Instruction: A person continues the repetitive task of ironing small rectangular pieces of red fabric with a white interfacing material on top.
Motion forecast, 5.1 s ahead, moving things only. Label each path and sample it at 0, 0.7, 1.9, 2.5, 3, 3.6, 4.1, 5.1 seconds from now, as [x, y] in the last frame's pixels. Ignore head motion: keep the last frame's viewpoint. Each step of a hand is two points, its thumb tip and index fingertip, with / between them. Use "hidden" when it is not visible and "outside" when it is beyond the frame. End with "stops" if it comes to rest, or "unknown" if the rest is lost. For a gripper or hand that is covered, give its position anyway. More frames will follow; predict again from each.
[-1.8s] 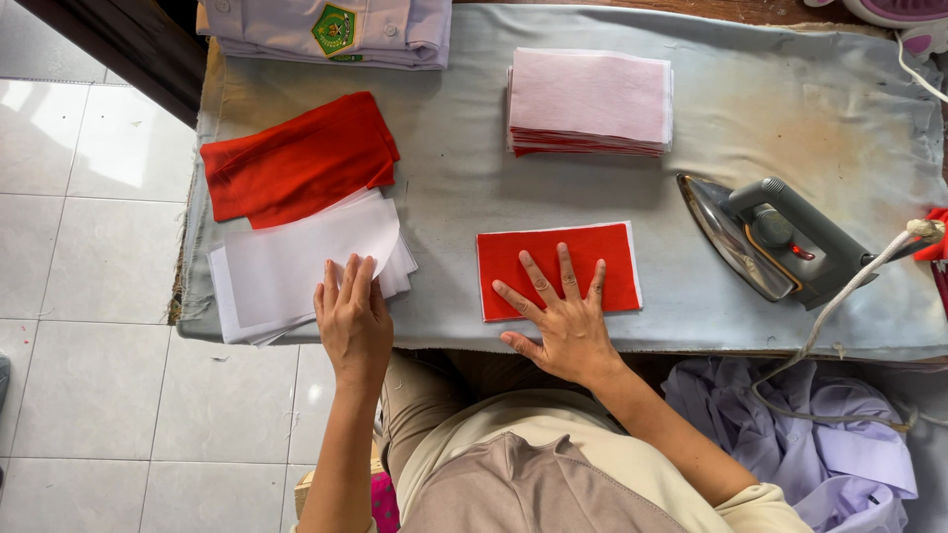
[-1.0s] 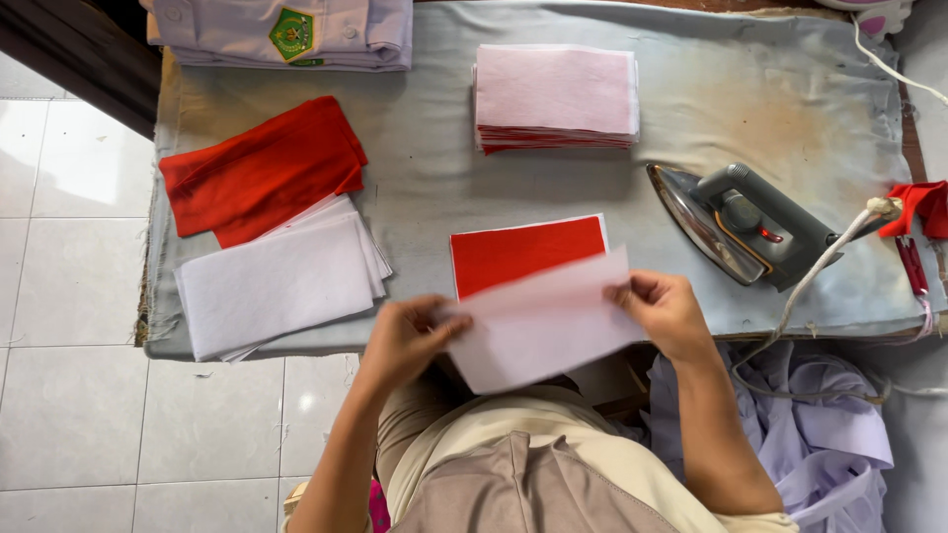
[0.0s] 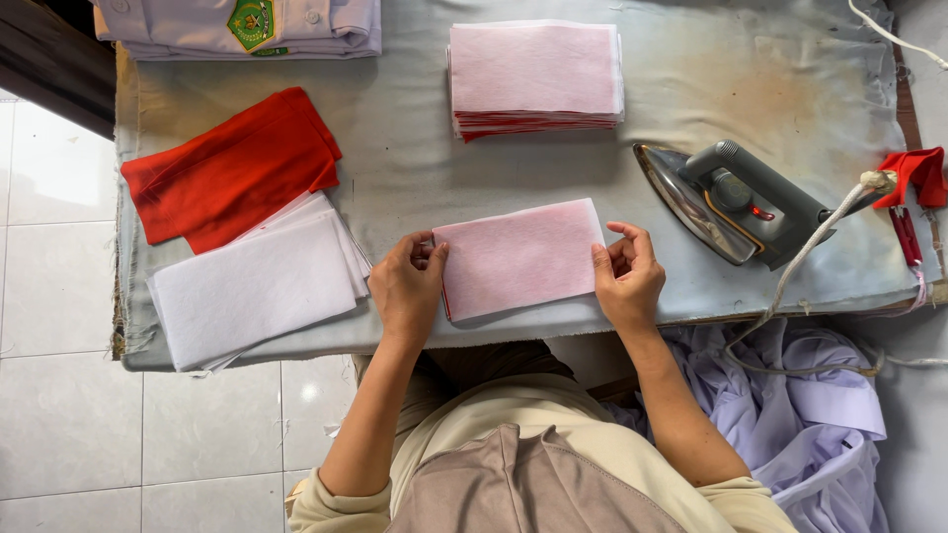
grey electric iron: [733, 204] [733, 204] [733, 204] [733, 204] [653, 229] [580, 248] [578, 246] [613, 231]
left hand: [441, 246]/[429, 237] [442, 245]/[429, 237] [530, 281]/[507, 227] [498, 291]/[482, 241] [498, 289]/[474, 239] [499, 288]/[469, 239] [497, 288]/[466, 239] [488, 295]/[454, 247]
right hand: [598, 245]/[609, 229] [593, 249]/[594, 236] [599, 250]/[596, 243] [645, 176]/[668, 177] [592, 179]/[650, 190] [523, 223]/[566, 220] [524, 221]/[567, 219] [557, 192]/[608, 195]

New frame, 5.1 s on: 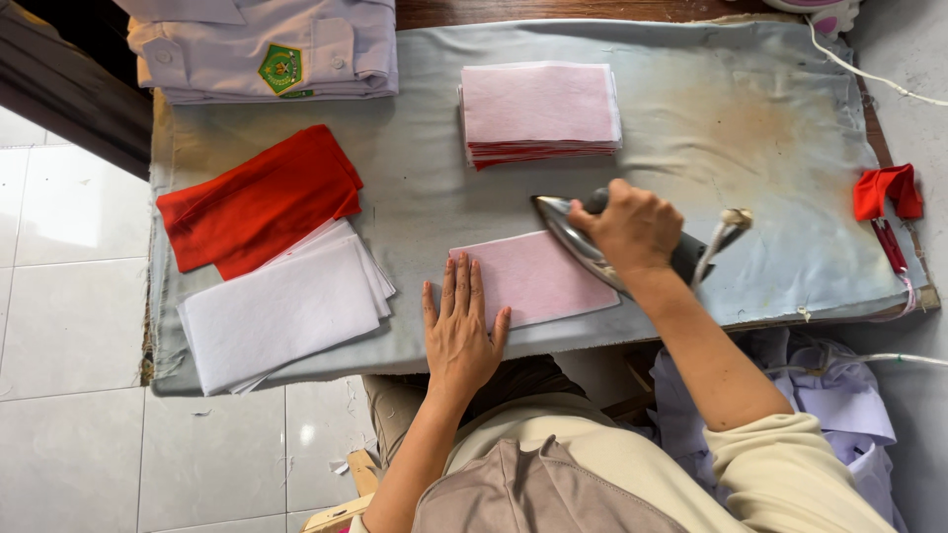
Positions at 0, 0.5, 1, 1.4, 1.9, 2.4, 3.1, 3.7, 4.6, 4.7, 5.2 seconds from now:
grey electric iron: [622, 244] [575, 287] [572, 279] [571, 278] [570, 278] [575, 276] [527, 273] [523, 273] [550, 302] [576, 319] [502, 292]
left hand: [508, 308]/[474, 264] [505, 310]/[470, 266] [503, 308]/[469, 263] [503, 306]/[469, 264] [503, 306]/[469, 264] [502, 306]/[470, 265] [475, 326]/[464, 299] [474, 325]/[463, 296] [472, 331]/[464, 312] [470, 337]/[463, 324] [467, 338]/[463, 331]
right hand: [568, 210]/[614, 212] [528, 254]/[573, 261] [528, 250]/[574, 255] [528, 250]/[574, 254] [528, 250]/[573, 254] [527, 250]/[580, 249] [479, 255]/[523, 249] [479, 252]/[519, 248] [500, 281]/[546, 276] [527, 297]/[578, 296] [454, 273]/[491, 269]

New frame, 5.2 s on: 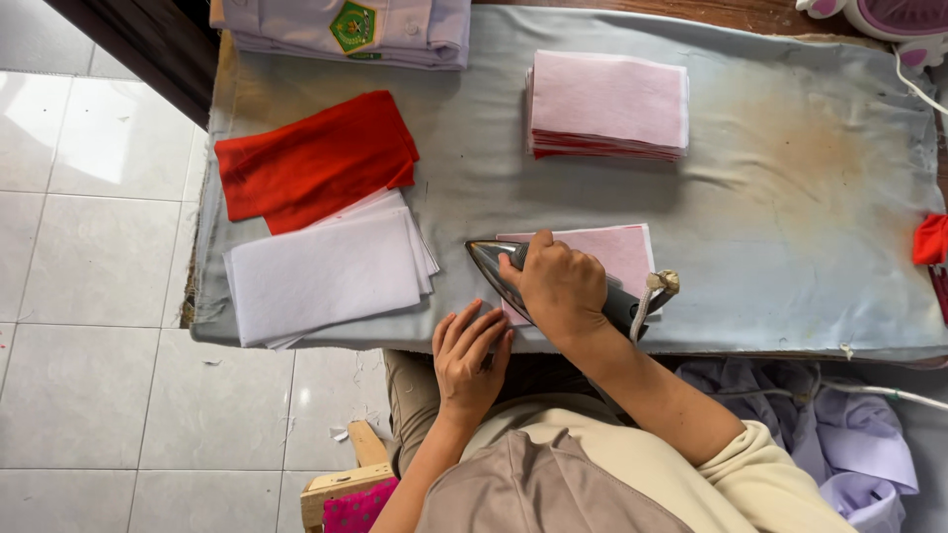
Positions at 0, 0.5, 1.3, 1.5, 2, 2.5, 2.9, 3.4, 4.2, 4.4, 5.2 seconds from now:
grey electric iron: [552, 287] [545, 281] [612, 350] [562, 319] [559, 309] [558, 308] [562, 312] [624, 288] [612, 266] [646, 276] [589, 246]
left hand: [510, 328]/[507, 321] [510, 328]/[508, 326] [394, 331]/[396, 327] [376, 288]/[379, 283] [367, 186]/[354, 168] [394, 184]/[381, 173] [389, 163]/[381, 173] [361, 154]/[349, 169] [352, 155]/[357, 167] stops
right hand: [503, 262]/[542, 262] [498, 255]/[533, 254] [550, 349]/[600, 331] [498, 320]/[536, 308] [495, 305]/[530, 301] [497, 304]/[531, 301] [499, 316]/[537, 315] [565, 301]/[616, 276] [560, 269]/[595, 255] [592, 278]/[636, 265] [533, 255]/[572, 236]

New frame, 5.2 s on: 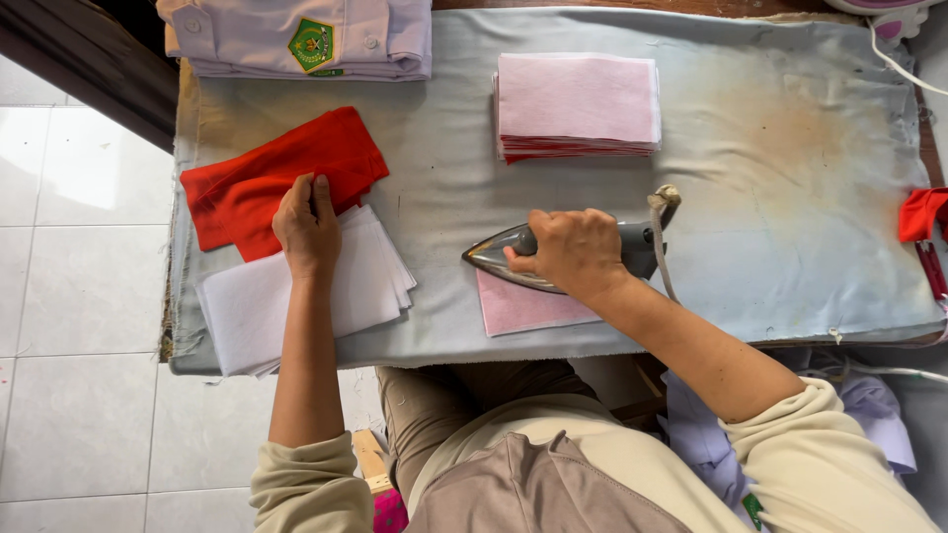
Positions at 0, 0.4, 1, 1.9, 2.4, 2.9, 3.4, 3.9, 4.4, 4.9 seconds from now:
grey electric iron: [563, 253] [630, 266] [633, 311] [796, 228] stops
red fabric rectangle: [283, 176] [283, 183] [282, 181] [604, 421] [570, 287] [564, 281] [566, 282] [564, 283] [574, 276] [574, 276]
left hand: [314, 176]/[324, 193] [315, 174]/[321, 192] [303, 177]/[317, 197] [547, 403]/[545, 398] [498, 266]/[487, 270] [493, 259]/[484, 259] [546, 295]/[529, 249] [547, 301]/[538, 252] [558, 313]/[535, 249] [378, 329]/[369, 312]
right hand: [509, 265]/[546, 243] [566, 241]/[612, 234] [580, 320]/[622, 316] [637, 387]/[653, 402] [610, 245]/[613, 259] [620, 257]/[627, 263] [625, 230]/[632, 242] [625, 233]/[633, 243] [573, 297]/[580, 248] [634, 286]/[654, 261]

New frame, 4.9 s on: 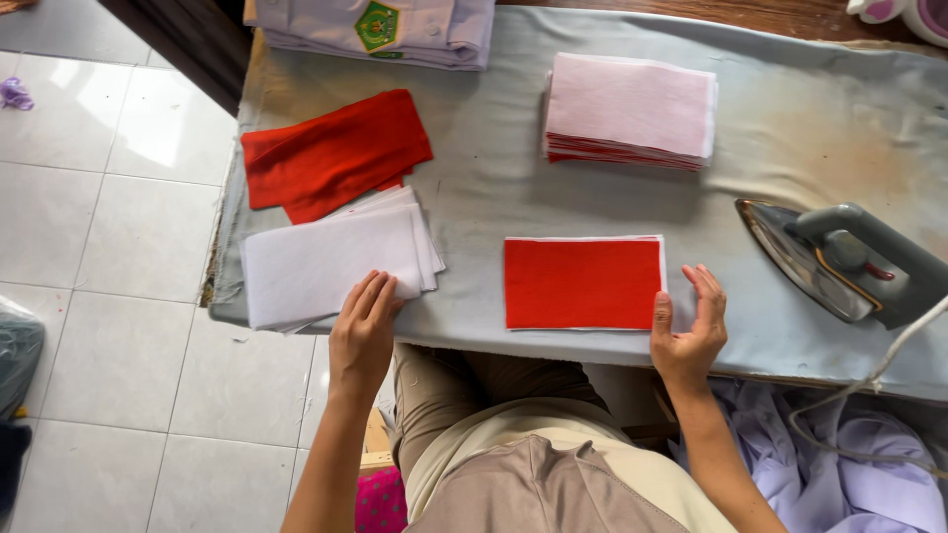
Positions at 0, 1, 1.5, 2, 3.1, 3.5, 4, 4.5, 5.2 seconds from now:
grey electric iron: [838, 265] [838, 265] [838, 265] [838, 265] [838, 265] [838, 265] [838, 265] [842, 260] [659, 283]
white interfacing sheet: [332, 266] [268, 240] [588, 311] [586, 305] [583, 280] stops
left hand: [401, 299]/[394, 282] [279, 284]/[250, 266] [623, 441]/[644, 387] [519, 283]/[500, 270] [521, 263]/[506, 247] [580, 288]/[558, 238] [574, 298]/[569, 250] [565, 304]/[560, 252] [564, 304]/[548, 247]
right hand: [661, 294]/[686, 271] [703, 292]/[720, 275] [635, 323]/[625, 308] [644, 292]/[654, 288] [653, 273]/[697, 251] [655, 271]/[690, 252] [589, 317]/[608, 260] [803, 215]/[858, 240] [603, 259]/[663, 266]

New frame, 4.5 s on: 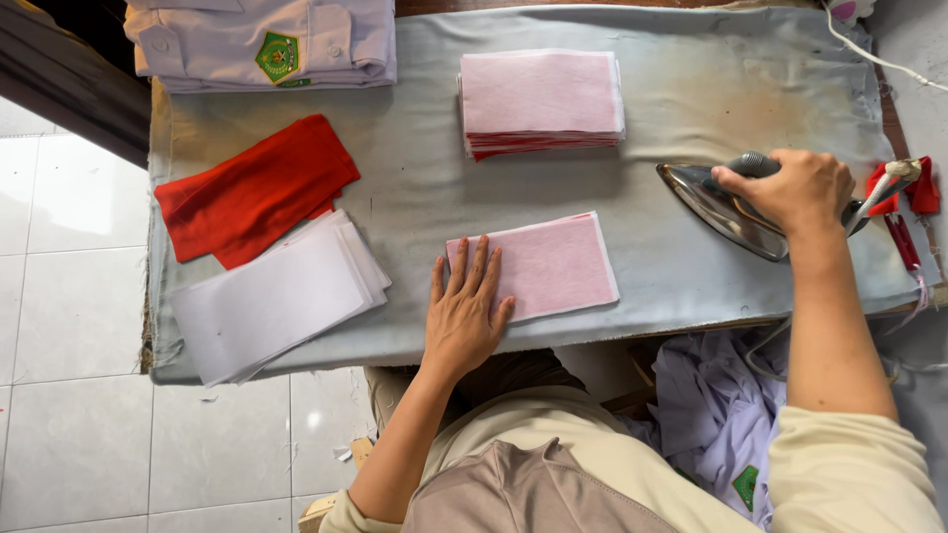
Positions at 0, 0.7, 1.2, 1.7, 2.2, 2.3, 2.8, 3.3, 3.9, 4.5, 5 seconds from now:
grey electric iron: [752, 207] [591, 262] [588, 261] [586, 261] [584, 259] [584, 259] [589, 250] [663, 243] [541, 273] stops
left hand: [510, 298]/[496, 249] [509, 299]/[483, 247] [508, 297]/[481, 247] [508, 297]/[481, 247] [508, 297]/[481, 248] [508, 297]/[481, 248] [508, 298]/[481, 249] [475, 309]/[443, 267] [470, 306]/[442, 268] unknown
right hand: [711, 173]/[764, 186] [536, 248]/[593, 245] [537, 245]/[590, 244] [538, 241]/[589, 240] [537, 241]/[587, 238] [538, 239]/[588, 238] [537, 231]/[589, 229] [621, 204]/[671, 217] [493, 257]/[551, 257] stops

